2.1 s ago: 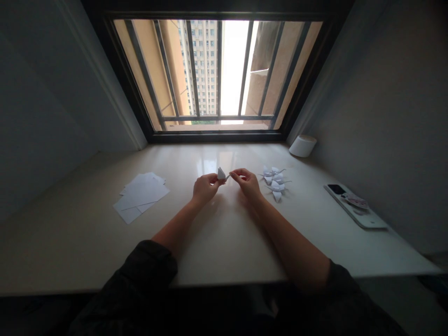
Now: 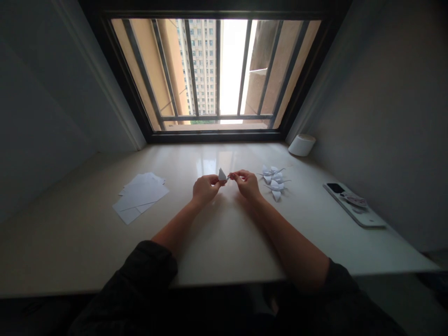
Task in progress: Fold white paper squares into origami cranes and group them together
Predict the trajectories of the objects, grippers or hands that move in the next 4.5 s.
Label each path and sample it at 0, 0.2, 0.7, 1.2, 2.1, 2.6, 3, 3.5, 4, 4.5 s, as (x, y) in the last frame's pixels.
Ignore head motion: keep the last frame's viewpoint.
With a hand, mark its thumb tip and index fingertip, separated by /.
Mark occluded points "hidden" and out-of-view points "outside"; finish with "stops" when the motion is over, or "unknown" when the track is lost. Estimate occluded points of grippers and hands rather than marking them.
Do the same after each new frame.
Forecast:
left hand: (225, 182)/(225, 182) (224, 180)/(223, 181) (224, 181)/(224, 182) (226, 181)/(225, 182) (228, 180)/(224, 174) (222, 173)/(222, 174) (220, 172)/(220, 175) stops
right hand: (231, 174)/(229, 177) (232, 170)/(230, 173) (231, 172)/(230, 174) (228, 174)/(229, 175) (226, 177)/(226, 178) (222, 181)/(222, 182) (220, 184)/(220, 185) (222, 180)/(222, 182) stops

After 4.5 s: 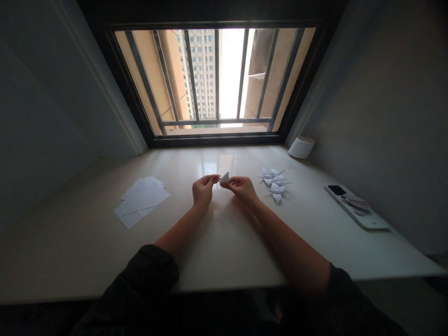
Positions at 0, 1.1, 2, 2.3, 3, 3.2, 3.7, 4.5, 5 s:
right hand: (222, 184)/(222, 184) (225, 180)/(224, 183) (224, 181)/(224, 184) (223, 184)/(222, 183) (224, 180)/(224, 182) (225, 180)/(225, 182) (225, 178)/(222, 181) (230, 175)/(227, 175) (229, 176)/(228, 176)

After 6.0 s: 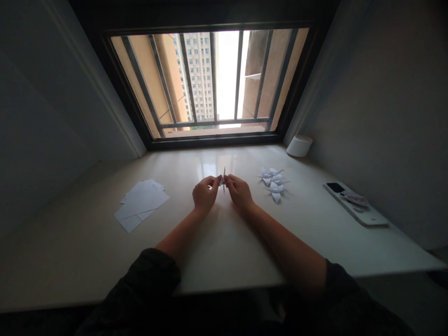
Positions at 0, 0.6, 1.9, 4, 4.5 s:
left hand: (220, 178)/(220, 184) (223, 178)/(222, 186) (216, 173)/(215, 181) (228, 184)/(226, 187) (220, 177)/(224, 183)
right hand: (226, 177)/(226, 188) (226, 178)/(227, 188) (229, 173)/(228, 185) (230, 172)/(230, 178) (233, 173)/(236, 160)

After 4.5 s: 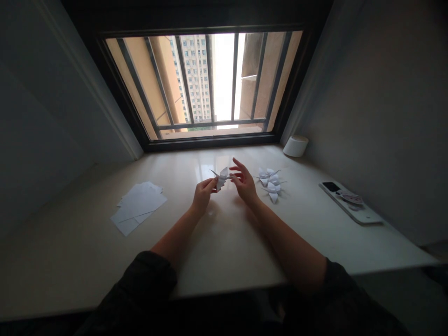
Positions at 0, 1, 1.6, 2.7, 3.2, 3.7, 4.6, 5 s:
left hand: (218, 178)/(222, 183) (220, 179)/(222, 179) (223, 180)/(223, 181) (216, 176)/(217, 176) stops
right hand: (231, 174)/(233, 161) (229, 178)/(223, 170) (232, 179)/(224, 177) (226, 179)/(225, 185) (219, 183)/(219, 187) (217, 185)/(217, 186) (215, 187)/(220, 191) (215, 187)/(215, 188)

